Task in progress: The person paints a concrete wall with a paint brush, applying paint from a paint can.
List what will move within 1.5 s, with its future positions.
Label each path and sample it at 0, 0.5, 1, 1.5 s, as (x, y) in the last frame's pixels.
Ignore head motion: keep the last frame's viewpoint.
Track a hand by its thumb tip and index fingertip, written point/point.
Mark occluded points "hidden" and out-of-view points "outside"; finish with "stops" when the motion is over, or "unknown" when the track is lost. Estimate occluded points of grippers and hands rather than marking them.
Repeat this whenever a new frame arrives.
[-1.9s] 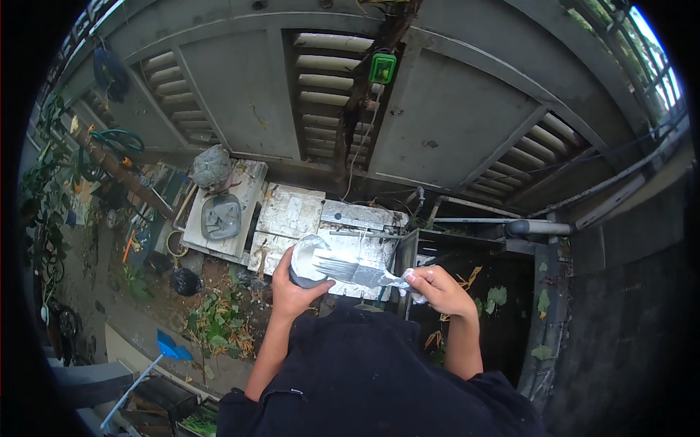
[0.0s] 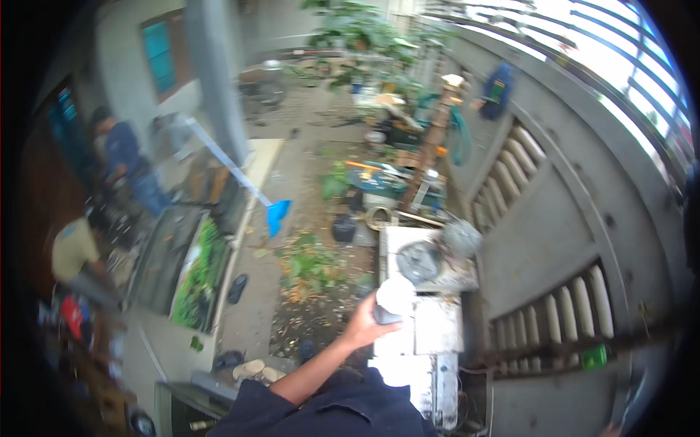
small gray paint can: (393, 299) (377, 302) (359, 315) (399, 308)
left hand: (398, 326)/(388, 295) (387, 321)/(382, 295) (370, 336)/(366, 311) (403, 328)/(402, 304)

